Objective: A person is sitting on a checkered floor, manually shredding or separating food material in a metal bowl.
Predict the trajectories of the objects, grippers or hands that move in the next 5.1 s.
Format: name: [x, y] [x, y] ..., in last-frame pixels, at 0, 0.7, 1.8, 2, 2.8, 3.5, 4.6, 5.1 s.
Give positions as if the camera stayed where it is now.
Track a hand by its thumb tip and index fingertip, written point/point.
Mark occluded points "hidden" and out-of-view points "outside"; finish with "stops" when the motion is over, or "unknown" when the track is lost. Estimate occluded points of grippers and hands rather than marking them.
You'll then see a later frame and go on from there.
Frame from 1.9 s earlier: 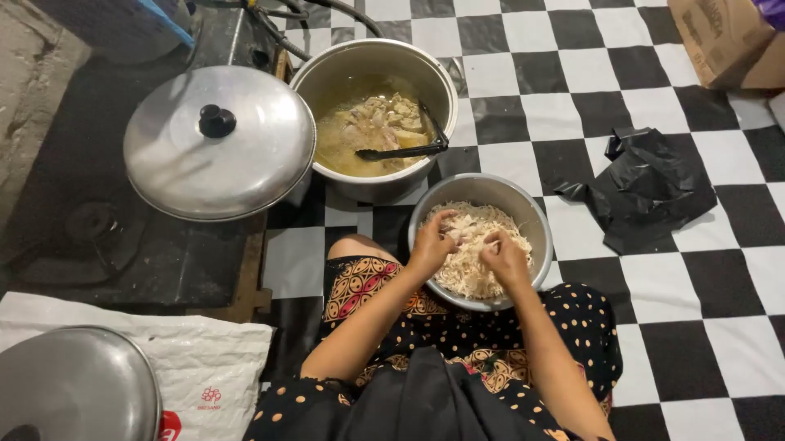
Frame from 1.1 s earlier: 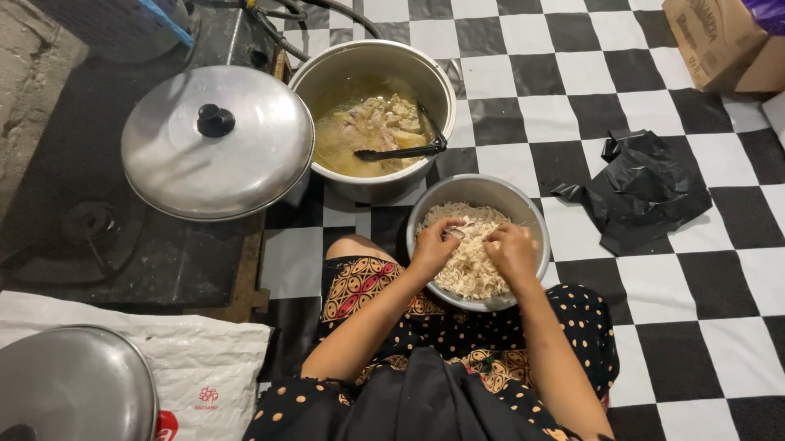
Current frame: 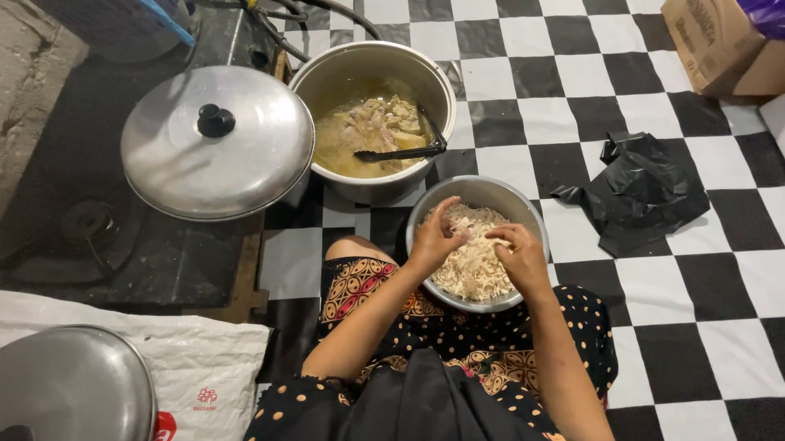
piece of cooked chicken: [464, 233] [479, 239] [475, 237] [473, 235] [478, 237] [483, 237] [481, 238] [477, 235]
left hand: [462, 239]/[456, 198] [474, 244]/[467, 202] [474, 245]/[476, 201] [473, 242]/[480, 209] [477, 240]/[462, 196] [476, 243]/[466, 198] [478, 240]/[470, 203] [474, 234]/[462, 194]
right hand: [496, 249]/[485, 239] [479, 247]/[484, 231] [480, 242]/[476, 233] [498, 238]/[497, 226] [480, 244]/[484, 237] [495, 242]/[490, 233] [478, 250]/[478, 236] [494, 239]/[490, 231]

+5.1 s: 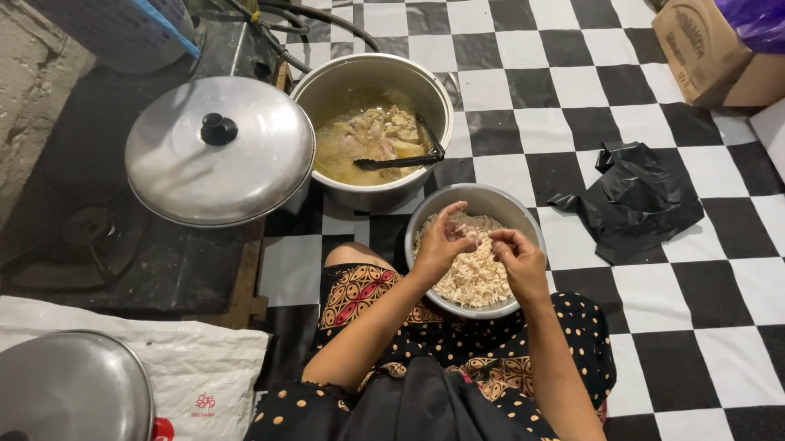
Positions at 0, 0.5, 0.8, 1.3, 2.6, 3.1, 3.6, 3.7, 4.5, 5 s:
left hand: [474, 239]/[462, 200] [475, 248]/[461, 200] [478, 247]/[466, 202] [479, 248]/[468, 203] [480, 244]/[476, 207] [488, 248]/[485, 215] [490, 250]/[486, 221] [492, 258]/[490, 227] [458, 268]/[460, 262] [476, 253]/[478, 236]
right hand: [494, 244]/[490, 236] [501, 248]/[491, 242] [484, 250]/[483, 243] [491, 244]/[487, 236] [501, 243]/[501, 234] [507, 247]/[502, 236] [501, 243]/[501, 230] [498, 246]/[495, 227] [504, 253]/[499, 233] [480, 256]/[483, 244]

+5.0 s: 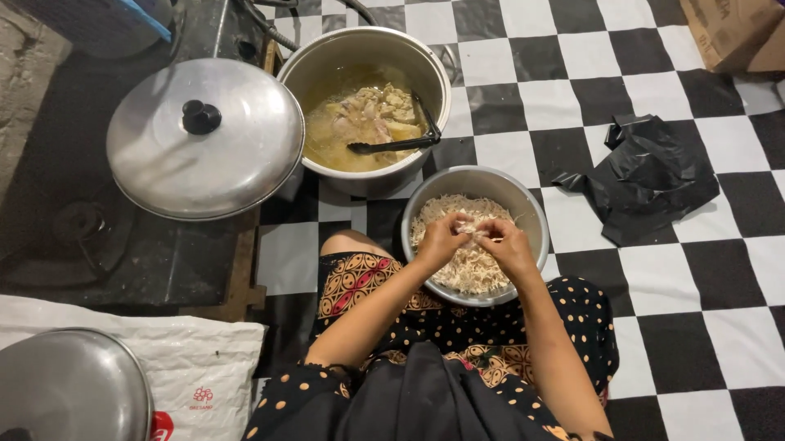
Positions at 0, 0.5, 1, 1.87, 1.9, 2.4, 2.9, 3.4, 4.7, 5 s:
piece of cooked chicken: [470, 229] [452, 236] [475, 229] [464, 240] [468, 235] [470, 245] [478, 232] hidden hidden hidden
left hand: [471, 239]/[473, 221] [451, 243]/[456, 240] [473, 237]/[474, 221] [463, 247]/[469, 235] [466, 247]/[473, 231] [469, 251]/[471, 248] [478, 243]/[477, 218] [470, 249]/[468, 248] [483, 242]/[477, 228] [478, 234]/[474, 218]
right hand: [476, 242]/[479, 229] [481, 243]/[480, 243] [478, 238]/[476, 226] [499, 235]/[499, 226] [500, 235]/[498, 225] [494, 232]/[491, 229] [482, 240]/[482, 233] [490, 243]/[497, 241] [486, 240]/[489, 224] [477, 245]/[485, 224]

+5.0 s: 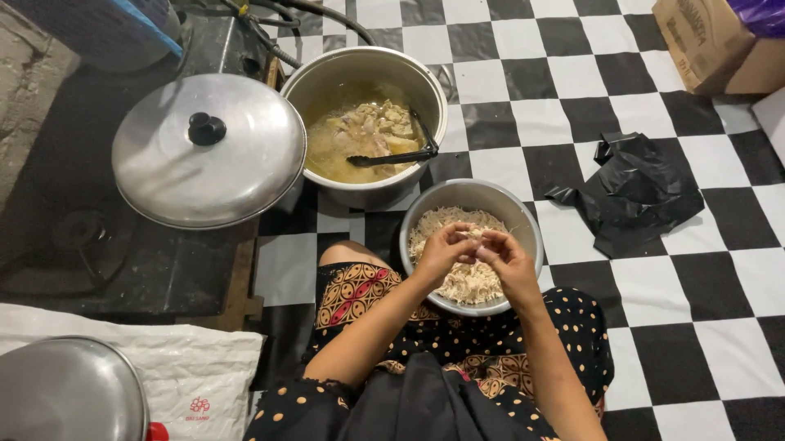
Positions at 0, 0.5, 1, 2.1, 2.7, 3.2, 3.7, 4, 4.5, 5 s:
left hand: [478, 242]/[474, 227] [486, 248]/[477, 231] [486, 242]/[479, 221] [484, 244]/[474, 210] [468, 244]/[470, 213] [455, 248]/[464, 240] [478, 250]/[476, 222] [476, 244]/[477, 216] [451, 246]/[461, 228] [467, 251]/[470, 232]
right hand: [477, 252]/[484, 232] [487, 246]/[496, 232] [523, 237]/[528, 229] [483, 243]/[495, 229] [496, 243]/[493, 235] [474, 256]/[480, 254] [477, 252]/[480, 247] [491, 250]/[495, 248] [458, 275]/[457, 269] [485, 253]/[487, 247]

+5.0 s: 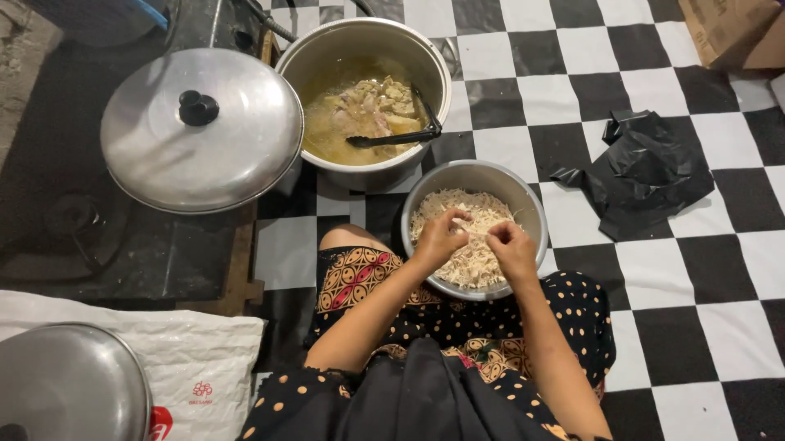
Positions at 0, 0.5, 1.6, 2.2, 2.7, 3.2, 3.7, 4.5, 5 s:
piece of cooked chicken: [464, 229] [471, 232] [477, 232] [478, 228] [479, 227] [477, 226] [480, 227] [481, 230] [475, 226]
left hand: [469, 239]/[472, 219] [470, 238]/[463, 206] [477, 237]/[470, 206] [475, 230]/[466, 198] [479, 231]/[467, 195] [481, 227]/[470, 198] [482, 232]/[472, 197] [480, 234]/[470, 195] [476, 232]/[462, 190]
right hand: [487, 240]/[489, 234] [472, 239]/[476, 227] [483, 238]/[483, 228] [490, 232]/[487, 225] [481, 236]/[481, 226] [498, 235]/[491, 236] [488, 238]/[483, 230] [487, 236]/[487, 226] [499, 228]/[493, 224]

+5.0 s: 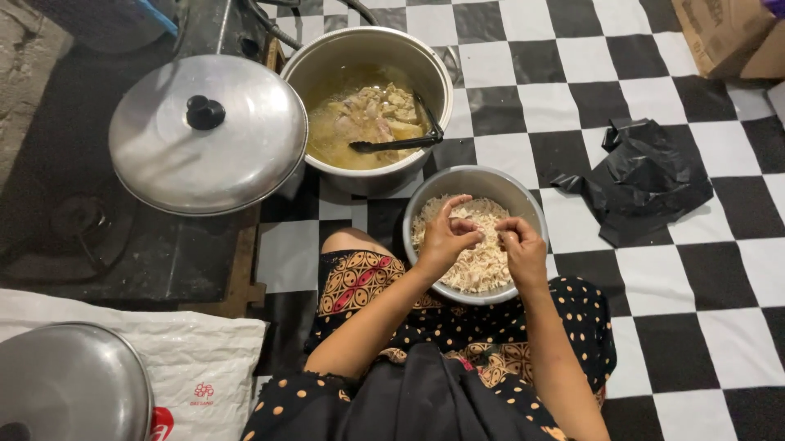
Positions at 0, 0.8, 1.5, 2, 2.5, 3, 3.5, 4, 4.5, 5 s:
left hand: [480, 238]/[467, 196] [484, 238]/[471, 195] [488, 236]/[476, 191] [479, 277]/[484, 278] [485, 247]/[488, 218] [484, 238]/[477, 208] stops
right hand: [503, 234]/[497, 230] [502, 239]/[496, 233] [491, 237]/[492, 230] [515, 246]/[517, 234] [483, 248]/[487, 240] [492, 242]/[493, 229] [486, 239]/[491, 226] [485, 241]/[493, 237] [487, 241]/[494, 238] [479, 249]/[487, 240]

